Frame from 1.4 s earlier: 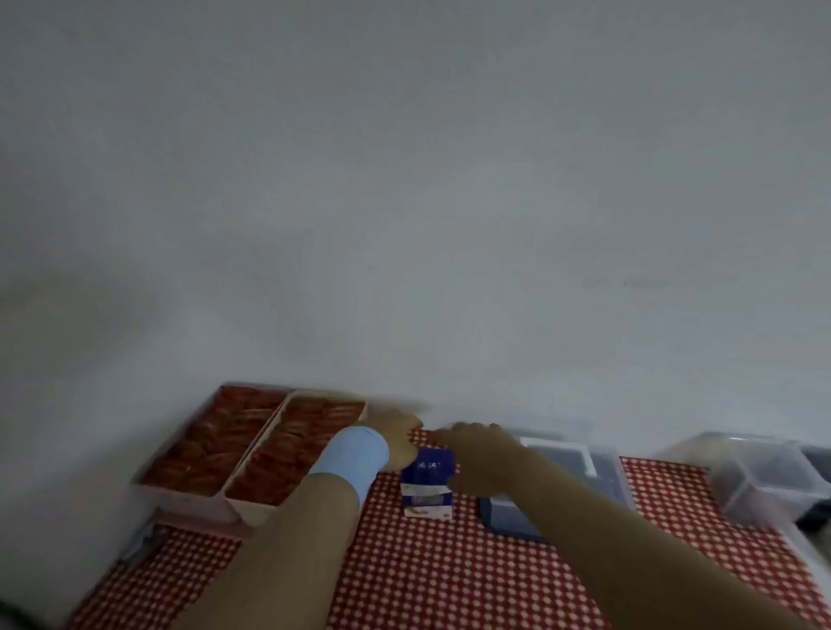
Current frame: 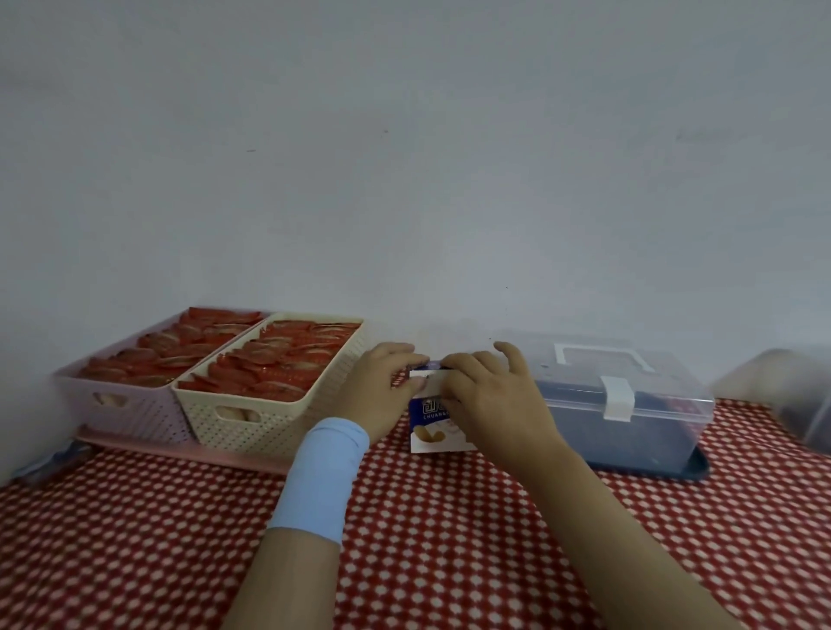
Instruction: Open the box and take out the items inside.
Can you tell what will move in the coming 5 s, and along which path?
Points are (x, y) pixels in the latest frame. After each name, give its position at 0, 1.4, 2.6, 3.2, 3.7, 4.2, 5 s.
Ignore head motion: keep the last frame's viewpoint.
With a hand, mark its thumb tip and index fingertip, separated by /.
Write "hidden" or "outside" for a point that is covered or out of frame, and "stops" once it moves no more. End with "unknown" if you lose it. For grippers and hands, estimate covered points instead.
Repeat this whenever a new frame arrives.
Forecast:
blue and white bandage carton: (439, 413) (439, 423) (452, 421) (450, 423) (452, 422) (449, 426) (463, 408)
left hand: (419, 375)/(431, 355) (430, 383)/(437, 357) (428, 364)/(441, 336) (431, 361)/(449, 357) (401, 380)/(431, 374) (405, 355)/(431, 346) (491, 343)/(501, 333)
right hand: (450, 402)/(448, 387) (455, 363)/(449, 366) (472, 340)/(489, 302) (470, 343)/(462, 345) (493, 367)/(473, 340) (470, 351)/(473, 360) (556, 353)/(537, 324)

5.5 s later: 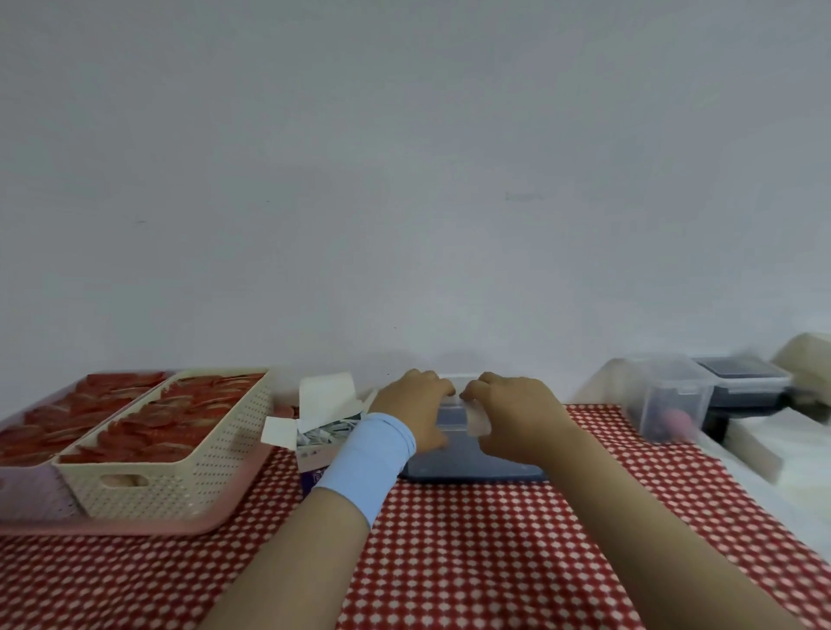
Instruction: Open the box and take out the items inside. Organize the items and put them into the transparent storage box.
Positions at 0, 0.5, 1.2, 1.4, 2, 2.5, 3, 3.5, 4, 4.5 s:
transparent storage box with hinged lid: (465, 429) (478, 423) (471, 398) stops
bunch of wrapped bandages: hidden hidden hidden hidden hidden hidden (312, 396) (304, 375) (321, 389) (312, 383)
left hand: (449, 436)/(453, 387) (448, 395)/(454, 363) (454, 394)/(457, 365) (468, 412)/(469, 426) (473, 405)/(465, 371) (321, 387)/(331, 380) (313, 393)/(315, 401) (300, 366)/(304, 370) (321, 378)/(313, 390) (311, 370)/(308, 375)
right hand: (479, 431)/(462, 395) (469, 380)/(476, 355) (490, 413)/(483, 349) (504, 414)/(496, 360) (483, 398)/(482, 365) (351, 381)/(341, 380) (334, 387)/(328, 391) (343, 406)/(347, 401) (342, 400)/(350, 405) (356, 358)/(353, 366)

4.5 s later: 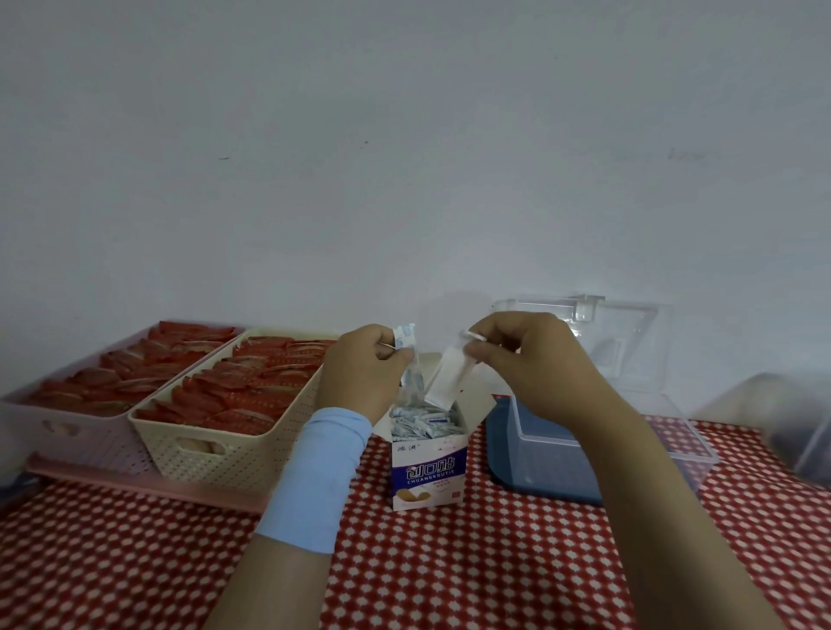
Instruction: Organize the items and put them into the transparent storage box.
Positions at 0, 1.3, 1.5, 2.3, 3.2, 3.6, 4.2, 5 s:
bunch of wrapped bandages: (409, 364) (429, 372) (400, 368) (396, 363) (405, 344) (447, 368) (442, 364) (442, 388)
left hand: (407, 347)/(406, 354) (429, 368)/(440, 372) (415, 365)/(406, 362) (412, 355)/(401, 356) (411, 340)/(404, 344) (438, 351)/(460, 357) (440, 351)/(460, 351) (449, 359)/(471, 364)
right hand: (471, 342)/(468, 351) (440, 341)/(444, 320) (446, 392)/(441, 390) (432, 379)/(431, 388) (480, 305)/(468, 313) (456, 323)/(446, 332) (428, 434)/(441, 373) (466, 350)/(446, 323)

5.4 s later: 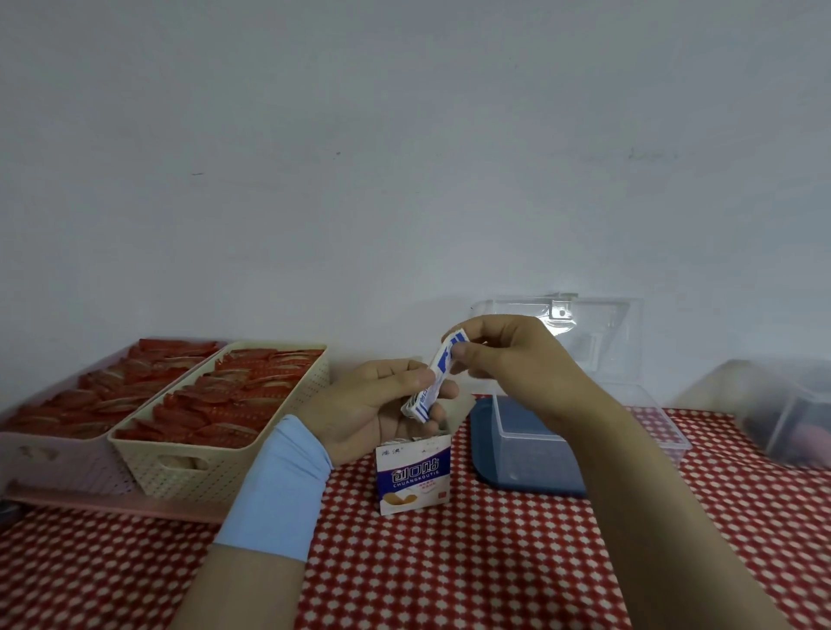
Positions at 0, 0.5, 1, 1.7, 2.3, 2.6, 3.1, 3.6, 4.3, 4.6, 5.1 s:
blue and white bandage carton: (414, 470) (414, 470) (414, 470) (413, 426) (403, 416) stops
bunch of wrapped bandages: (435, 375) (444, 368) (485, 362) (502, 368) (517, 443) (514, 450) (509, 451) stops
bunch of wrapped bandages: hidden hidden hidden hidden hidden hidden hidden hidden (414, 363) (393, 355) (361, 347)
left hand: (432, 372)/(453, 376) (432, 370)/(429, 372) (469, 387)/(455, 370) (423, 411)/(436, 373) (502, 415)/(505, 431) (501, 416)/(505, 424) (501, 402)/(503, 421) (408, 369)/(410, 352) (392, 346)/(385, 324) (382, 322)/(395, 331) (363, 334)/(371, 341)
right hand: (458, 344)/(443, 345) (447, 356)/(442, 360) (484, 351)/(486, 359) (507, 358)/(507, 368) (520, 433)/(532, 438) (513, 440)/(532, 447) (522, 421)/(532, 442) (470, 329)/(453, 332) (419, 329)/(416, 332) (403, 320)/(402, 332) (400, 352)/(402, 357)

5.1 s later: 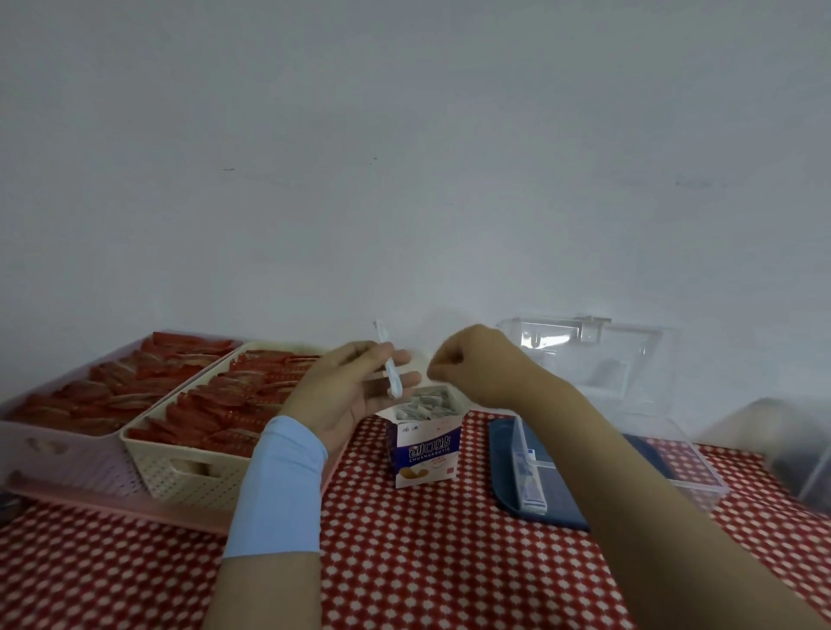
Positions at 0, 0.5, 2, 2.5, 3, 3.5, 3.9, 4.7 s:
bunch of wrapped bandages: (388, 360) (383, 367) (490, 399) (491, 392) (492, 415) (499, 412) (526, 408) (570, 443)
left hand: (393, 347)/(398, 355) (389, 359)/(389, 369) (495, 378)/(511, 382) (497, 382)/(514, 386) (497, 408)/(515, 406) (494, 408)/(506, 405) (519, 408)/(527, 404) (518, 431)/(514, 457)
right hand: (427, 367)/(427, 372) (421, 395)/(418, 399) (498, 379)/(505, 357) (479, 446)/(500, 408) (510, 394)/(501, 395) (516, 394)/(510, 392) (538, 400)/(530, 399) (582, 442)/(588, 445)

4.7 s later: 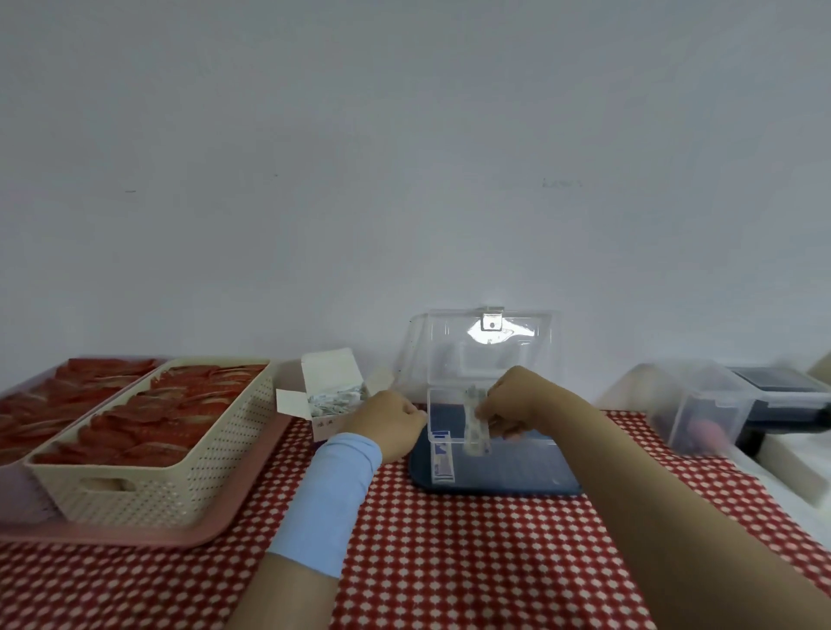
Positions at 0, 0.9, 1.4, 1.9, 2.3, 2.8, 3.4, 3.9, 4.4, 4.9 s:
bunch of wrapped bandages: (476, 421) (469, 448) (465, 464) stops
bunch of wrapped bandages: hidden hidden hidden hidden (335, 389) (335, 381) (330, 363) (350, 369) (388, 374) (395, 380)
left hand: (420, 414)/(416, 438) (428, 416)/(429, 432) (328, 373)/(336, 368) (316, 394)/(325, 372) (318, 384)/(331, 367) (333, 380)/(331, 382) (321, 359)/(320, 361) (337, 353)/(360, 346) (384, 354)/(407, 362) (395, 367)/(412, 372)

